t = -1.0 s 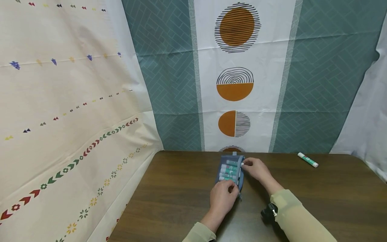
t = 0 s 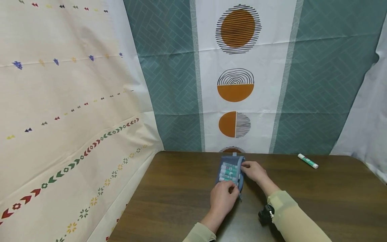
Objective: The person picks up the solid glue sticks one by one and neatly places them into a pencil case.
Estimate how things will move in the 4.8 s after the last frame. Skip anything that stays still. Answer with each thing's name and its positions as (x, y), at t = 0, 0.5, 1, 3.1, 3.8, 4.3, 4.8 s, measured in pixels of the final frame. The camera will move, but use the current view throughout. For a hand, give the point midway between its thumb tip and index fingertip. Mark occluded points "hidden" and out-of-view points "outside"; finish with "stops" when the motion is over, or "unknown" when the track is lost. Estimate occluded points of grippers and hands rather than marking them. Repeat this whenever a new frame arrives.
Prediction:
right hand: (239, 167) (240, 166) (242, 167) (285, 163) (299, 161) (313, 163) (317, 164)

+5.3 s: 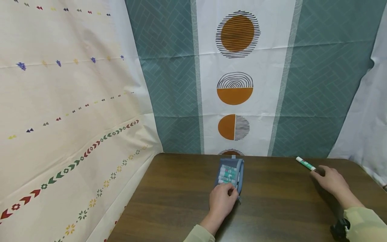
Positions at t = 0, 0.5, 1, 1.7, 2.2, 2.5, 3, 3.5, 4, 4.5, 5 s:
green and white glue stick: (306, 164) (306, 164) (306, 164) (305, 164) (305, 164) (304, 164) (304, 164) (302, 165) (300, 167) (296, 166) (288, 167)
right hand: (316, 169) (315, 170) (315, 170) (315, 171) (314, 171) (314, 171) (314, 171) (312, 170) (310, 171) (307, 170) (298, 171)

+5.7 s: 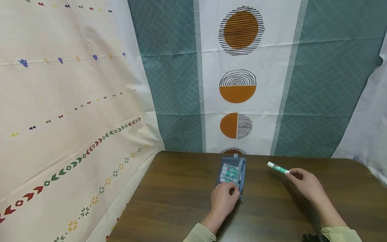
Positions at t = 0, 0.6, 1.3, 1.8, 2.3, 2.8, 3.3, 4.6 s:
green and white glue stick: (279, 168) (269, 171) (254, 177) (245, 178) (240, 177) (235, 175) (233, 175) hidden
right hand: (287, 172) (277, 175) (262, 181) (252, 182) (247, 180) (242, 178) (240, 179) (239, 181)

